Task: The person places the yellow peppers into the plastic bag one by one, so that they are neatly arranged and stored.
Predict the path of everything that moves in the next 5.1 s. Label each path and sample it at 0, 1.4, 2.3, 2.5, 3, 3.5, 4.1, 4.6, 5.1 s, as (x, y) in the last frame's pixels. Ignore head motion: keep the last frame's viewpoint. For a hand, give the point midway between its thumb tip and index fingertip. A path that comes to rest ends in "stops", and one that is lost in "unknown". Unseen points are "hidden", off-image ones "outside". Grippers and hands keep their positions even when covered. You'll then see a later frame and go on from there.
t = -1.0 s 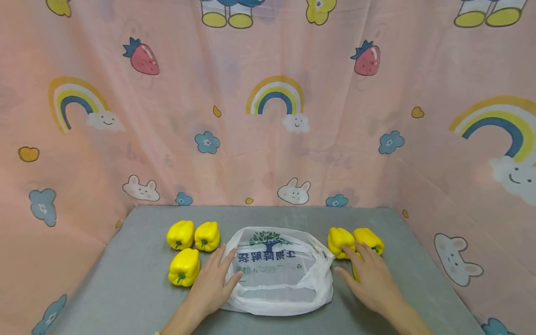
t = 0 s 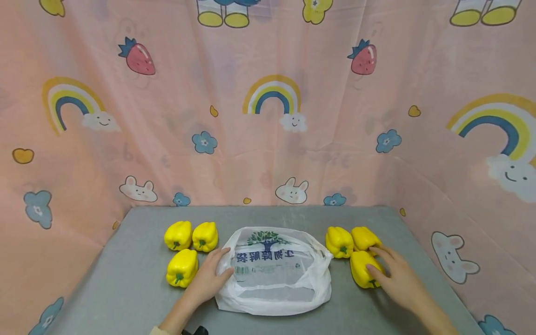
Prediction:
yellow bell pepper: (366, 269) (366, 271) (350, 258) (344, 253) (325, 244) (302, 238) (279, 234) (266, 235) (256, 243)
right hand: (372, 255) (371, 259) (357, 246) (350, 242) (331, 234) (309, 229) (285, 226) (272, 227) (262, 234)

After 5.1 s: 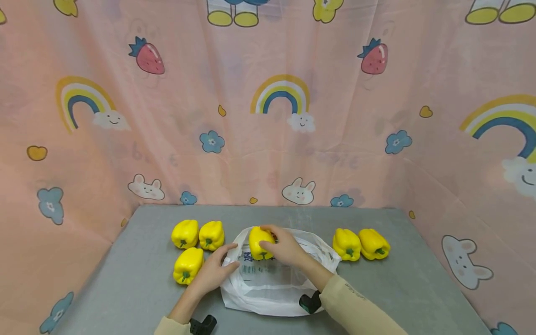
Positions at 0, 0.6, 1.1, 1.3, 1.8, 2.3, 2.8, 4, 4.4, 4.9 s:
right hand: (268, 234) (260, 236) (259, 236) (264, 236) (280, 233) (302, 230) (331, 222) (353, 231) (349, 234) (343, 236)

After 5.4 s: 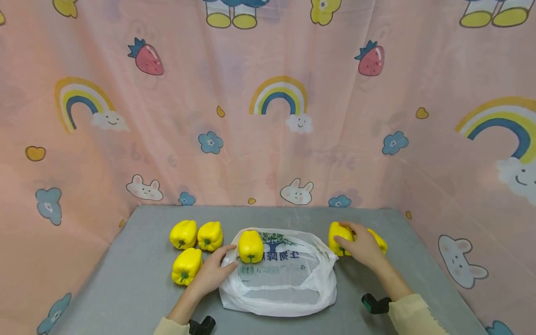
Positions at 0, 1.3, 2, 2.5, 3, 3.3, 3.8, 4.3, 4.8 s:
yellow bell pepper: (341, 238) (321, 228) (297, 229) (284, 237) (277, 245) stops
right hand: (344, 229) (326, 218) (302, 220) (289, 228) (281, 234) (279, 236) (283, 234) (298, 228) (325, 226)

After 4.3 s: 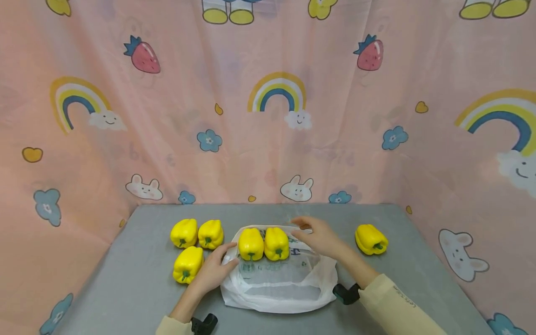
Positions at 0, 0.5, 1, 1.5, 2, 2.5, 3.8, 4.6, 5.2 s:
yellow bell pepper: (371, 239) (371, 239) (371, 239) (371, 239) (370, 240) (368, 240) (348, 231) (324, 224) (306, 233)
right hand: (298, 226) (326, 223) (356, 220) (375, 220) (376, 229) (371, 232) (352, 222) (328, 216) (310, 225)

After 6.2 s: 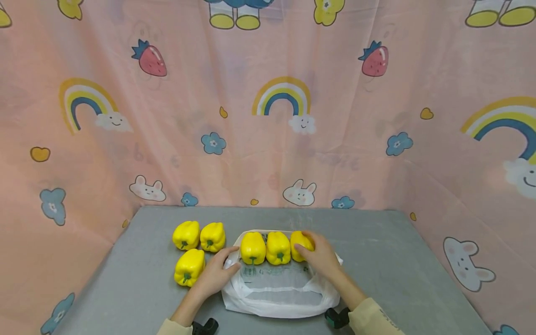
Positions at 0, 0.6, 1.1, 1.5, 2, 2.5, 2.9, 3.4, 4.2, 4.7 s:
right hand: (306, 237) (312, 237) (329, 240) (332, 252) (330, 259) stops

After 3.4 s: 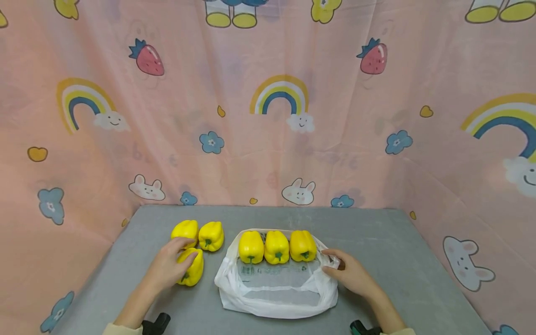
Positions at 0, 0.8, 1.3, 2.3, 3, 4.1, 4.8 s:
yellow bell pepper: (189, 266) (189, 269) (190, 267) (217, 256) (242, 258) (288, 266) (305, 279)
left hand: (206, 246) (203, 255) (204, 252) (230, 244) (255, 245) (300, 252) (316, 265)

